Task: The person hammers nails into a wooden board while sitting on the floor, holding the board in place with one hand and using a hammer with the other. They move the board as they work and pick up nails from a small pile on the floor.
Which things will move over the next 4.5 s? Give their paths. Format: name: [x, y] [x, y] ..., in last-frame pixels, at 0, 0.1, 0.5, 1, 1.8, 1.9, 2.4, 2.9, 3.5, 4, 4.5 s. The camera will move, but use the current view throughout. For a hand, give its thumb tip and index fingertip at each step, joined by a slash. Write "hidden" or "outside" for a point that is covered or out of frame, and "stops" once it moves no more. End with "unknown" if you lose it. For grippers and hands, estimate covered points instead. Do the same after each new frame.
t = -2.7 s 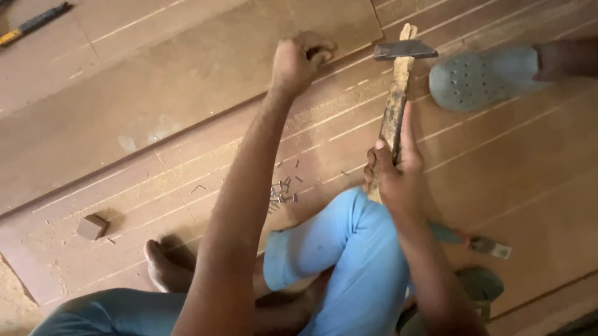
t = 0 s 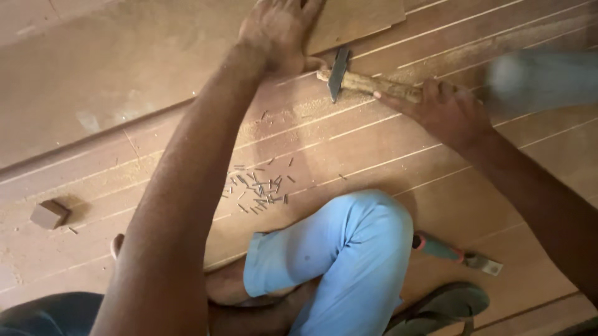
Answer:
wooden-handled hammer: [378, 87] [378, 82] [396, 78] [399, 78] [498, 97] [362, 69] [400, 72] [404, 71] [458, 71] [380, 87] [395, 66]
long wooden board: hidden [135, 53] [131, 52] [121, 64] stops
right hand: [422, 96]/[379, 92] [425, 97]/[380, 93] [451, 77]/[409, 85] [428, 111]/[422, 78] [416, 132]/[448, 73] [387, 128]/[403, 77] [388, 128]/[420, 80] [386, 123]/[406, 74] [407, 122]/[450, 81] [382, 125]/[406, 79] [396, 124]/[423, 78]

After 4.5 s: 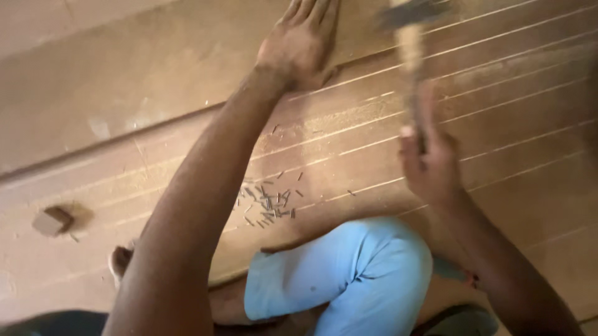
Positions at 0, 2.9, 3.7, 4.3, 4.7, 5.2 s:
wooden-handled hammer: [414, 70] [386, 122] [428, 132] [440, 133] [445, 134] [434, 138]
left hand: [349, 56]/outside outside [344, 43]/[351, 2] [351, 115]/[357, 107] [293, 177]/[299, 155] [285, 209]/[290, 186]
right hand: [412, 128]/[443, 83] [398, 145]/[424, 138] [427, 159]/[424, 178] [438, 156]/[426, 178] [440, 157]/[426, 178] [429, 162]/[416, 180]

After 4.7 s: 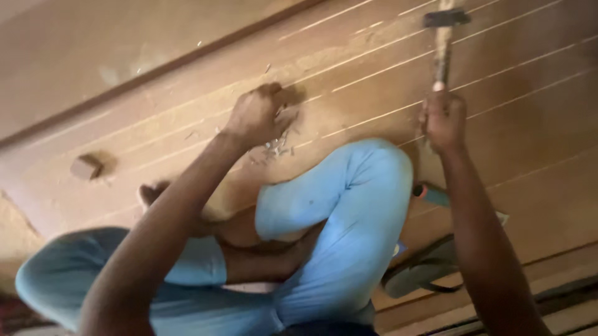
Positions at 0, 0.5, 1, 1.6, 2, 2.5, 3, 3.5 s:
wooden-handled hammer: [442, 61] [430, 67] [430, 64] [429, 67] [425, 68] [432, 60] [443, 28] outside
small metal nail: hidden hidden hidden hidden [282, 145] outside outside outside
left hand: [293, 120]/[297, 98] [290, 153]/[292, 130] [286, 148]/[283, 139] [283, 147]/[289, 135] [281, 148]/[286, 140] outside outside outside
right hand: [438, 85]/[427, 111] [426, 92]/[416, 114] [427, 91]/[417, 115] [426, 92]/[415, 117] [423, 92]/[411, 117] [427, 84]/[420, 110] [415, 72]/[416, 73] [388, 46]/outside

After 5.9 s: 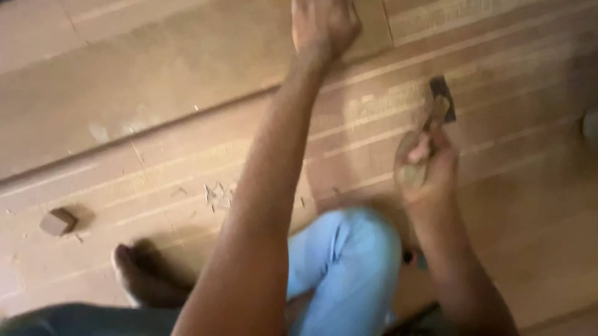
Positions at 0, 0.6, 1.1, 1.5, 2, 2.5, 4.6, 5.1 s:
wooden-handled hammer: [434, 119] [385, 142] [358, 103] [356, 102] [460, 68] [424, 115] [290, 132] [296, 140]
long wooden board: [145, 70] [172, 94] [173, 85] [163, 82] [166, 44] [101, 114] [39, 149] [39, 147]
left hand: [341, 5]/[336, 10] [349, 3]/outside [362, 5]/outside [351, 66]/outside [358, 64]/outside [344, 79]/outside [228, 84]/[215, 95] unknown
right hand: [432, 120]/[424, 130] [358, 132]/[341, 132] [339, 107]/[321, 115] [336, 108]/[319, 120] [446, 123]/[458, 114] [414, 149]/[417, 141] [336, 129]/[345, 123] [332, 149]/[345, 124]

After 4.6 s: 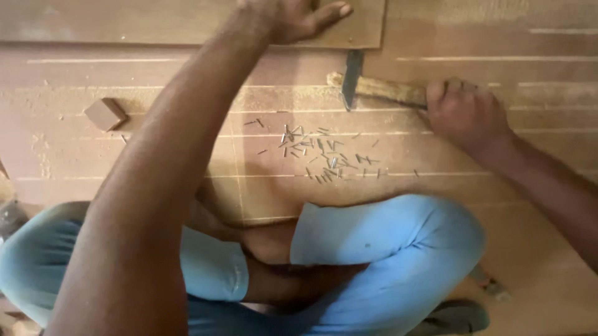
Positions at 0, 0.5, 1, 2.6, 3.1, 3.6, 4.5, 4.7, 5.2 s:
wooden-handled hammer: [392, 91] [387, 101] [457, 59] [463, 60] stops
long wooden board: [107, 13] [110, 10] [114, 8] outside [108, 6] outside [99, 10] [106, 10] [115, 10]
right hand: [433, 103]/[446, 100] [410, 123]/[437, 101] [439, 103]/[454, 110] [337, 59]/[381, 14] [341, 52]/[367, 13] [339, 52]/[361, 15] [335, 72]/[357, 16] [336, 64]/[356, 15] [345, 53]/[357, 17]

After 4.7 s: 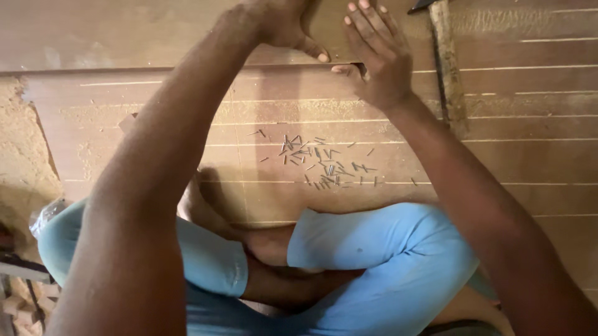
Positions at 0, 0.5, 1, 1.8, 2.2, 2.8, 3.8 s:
wooden-handled hammer: [447, 58] [447, 58] [447, 58] [463, 23] [539, 86] [335, 111] [318, 89]
left hand: [320, 64]/[302, 22] [316, 39]/[300, 23] [365, 49]/[353, 40] [499, 52]/[472, 57] [521, 164]/[501, 133] [334, 193]/[315, 147] [332, 173]/[319, 149]
right hand: [327, 66]/[345, 17] [338, 55]/[347, 20] [364, 48]/[349, 20] [343, 57]/[351, 21] [348, 50]/[350, 22] [349, 50]/[350, 31] [345, 58]/[362, 16]

